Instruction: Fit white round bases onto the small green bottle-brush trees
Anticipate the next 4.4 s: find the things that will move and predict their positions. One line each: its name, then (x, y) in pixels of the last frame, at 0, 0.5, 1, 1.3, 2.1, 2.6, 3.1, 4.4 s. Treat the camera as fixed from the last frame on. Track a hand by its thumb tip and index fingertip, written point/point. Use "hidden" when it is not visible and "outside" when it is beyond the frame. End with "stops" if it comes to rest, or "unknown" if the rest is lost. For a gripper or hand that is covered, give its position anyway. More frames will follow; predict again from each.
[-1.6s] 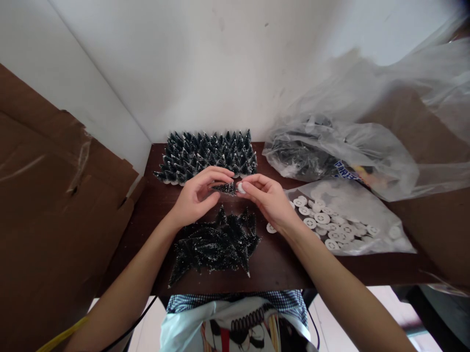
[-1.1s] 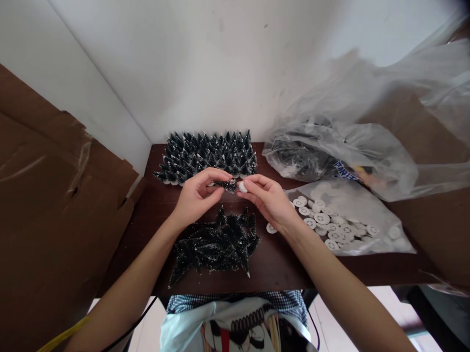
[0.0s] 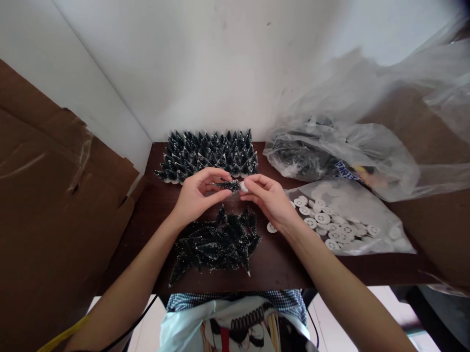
small green bottle-brush tree: (230, 186) (232, 183) (232, 183) (232, 184) (220, 191) (220, 195) (220, 196) (209, 192)
white round base: (243, 186) (245, 185) (245, 185) (245, 186) (234, 194) (232, 198) (231, 198) (216, 191)
left hand: (232, 192)/(229, 178) (226, 180)/(224, 180) (226, 181)/(223, 182) (226, 182)/(224, 182) (233, 197)/(235, 185) (236, 208)/(238, 194) (237, 207)/(237, 197) (216, 194)/(221, 192)
right hand: (244, 181)/(245, 183) (244, 180)/(246, 181) (245, 179)/(247, 182) (244, 180)/(246, 182) (235, 192)/(239, 183) (232, 197)/(238, 181) (230, 198)/(238, 182) (239, 184)/(243, 178)

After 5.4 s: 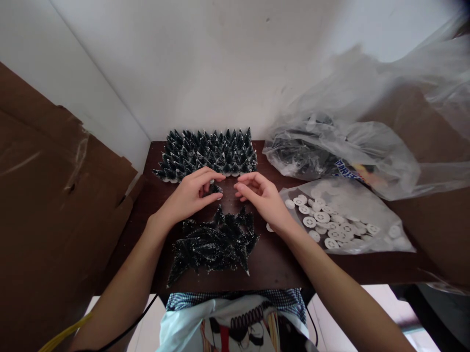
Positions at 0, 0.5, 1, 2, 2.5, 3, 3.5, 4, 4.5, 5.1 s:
small green bottle-brush tree: (213, 188) (211, 188) (213, 181) (215, 180) (215, 179) (217, 175) stops
white round base: (219, 195) (218, 194) (216, 186) (215, 185) (216, 185) (218, 181) stops
left hand: (222, 193)/(226, 182) (217, 184)/(219, 182) (216, 179)/(220, 175) (211, 175)/(209, 183) (215, 193)/(215, 196) (216, 196)/(220, 186) (216, 195)/(222, 186) (220, 198)/(223, 184) (222, 198)/(228, 189) (209, 215)/(232, 216)
right hand: (236, 185)/(239, 182) (237, 184)/(238, 182) (235, 187)/(236, 184) (234, 190)/(234, 187) (234, 192)/(233, 189) (232, 195)/(231, 192) (232, 196)/(230, 194) (232, 198)/(229, 195) (238, 189)/(235, 187) (268, 213)/(265, 212)

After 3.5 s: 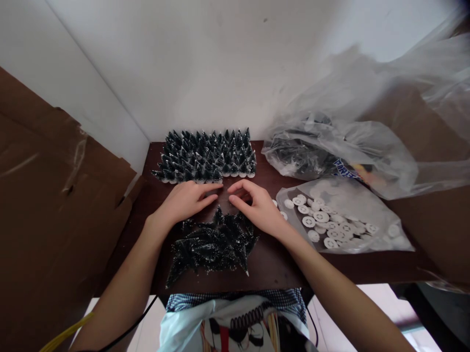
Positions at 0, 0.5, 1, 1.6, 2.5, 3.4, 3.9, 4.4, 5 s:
small green bottle-brush tree: hidden hidden hidden (218, 214) (215, 213) (216, 194) (219, 189) stops
white round base: (269, 227) (269, 227) (269, 227) (269, 227) (254, 199) (227, 193) (235, 183) stops
left hand: (215, 195)/(221, 186) (219, 198)/(223, 184) (221, 199)/(227, 189) (208, 216)/(231, 216) (212, 218)/(225, 208) (216, 196)/(225, 194) (226, 192)/(230, 186) (225, 190)/(228, 182) (225, 190)/(228, 181)
right hand: (231, 196)/(229, 195) (231, 198)/(228, 196) (237, 190)/(234, 187) (267, 213)/(264, 213) (255, 203)/(252, 198) (227, 195)/(227, 192) (237, 184)/(237, 181) stops

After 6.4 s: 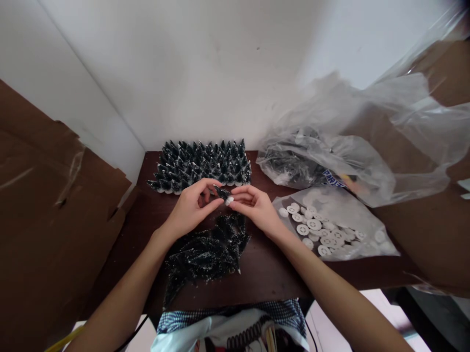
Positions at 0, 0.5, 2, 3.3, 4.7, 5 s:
white round base: (229, 200) (228, 202) (224, 203) stops
left hand: (221, 200)/(222, 187) (225, 205)/(222, 175) (223, 207)/(226, 178) (216, 205)/(224, 178) (216, 209)/(220, 208) (216, 209)/(220, 208)
right hand: (228, 205)/(232, 194) (228, 205)/(232, 192) (227, 205)/(231, 196) (227, 211)/(216, 206) stops

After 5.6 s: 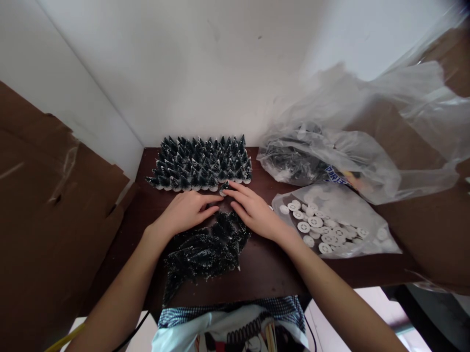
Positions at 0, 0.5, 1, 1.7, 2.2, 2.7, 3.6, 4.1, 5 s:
right hand: (233, 202)/(221, 193) (228, 205)/(224, 199) (225, 207)/(221, 199) (224, 207)/(220, 195) (224, 207)/(222, 195) (233, 195)/(227, 191) (222, 200)/(214, 184) (224, 199)/(213, 187) (231, 196)/(218, 186)

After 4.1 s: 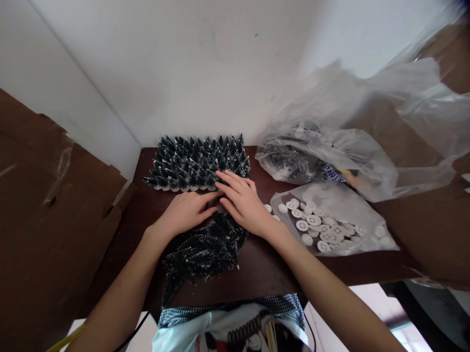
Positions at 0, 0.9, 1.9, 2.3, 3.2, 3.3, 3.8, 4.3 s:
right hand: (222, 198)/(211, 186) (229, 195)/(216, 185) (234, 192)/(225, 190) (227, 198)/(218, 185) (220, 202)/(216, 189) (221, 202)/(217, 190) (232, 195)/(229, 198) (229, 198)/(225, 199)

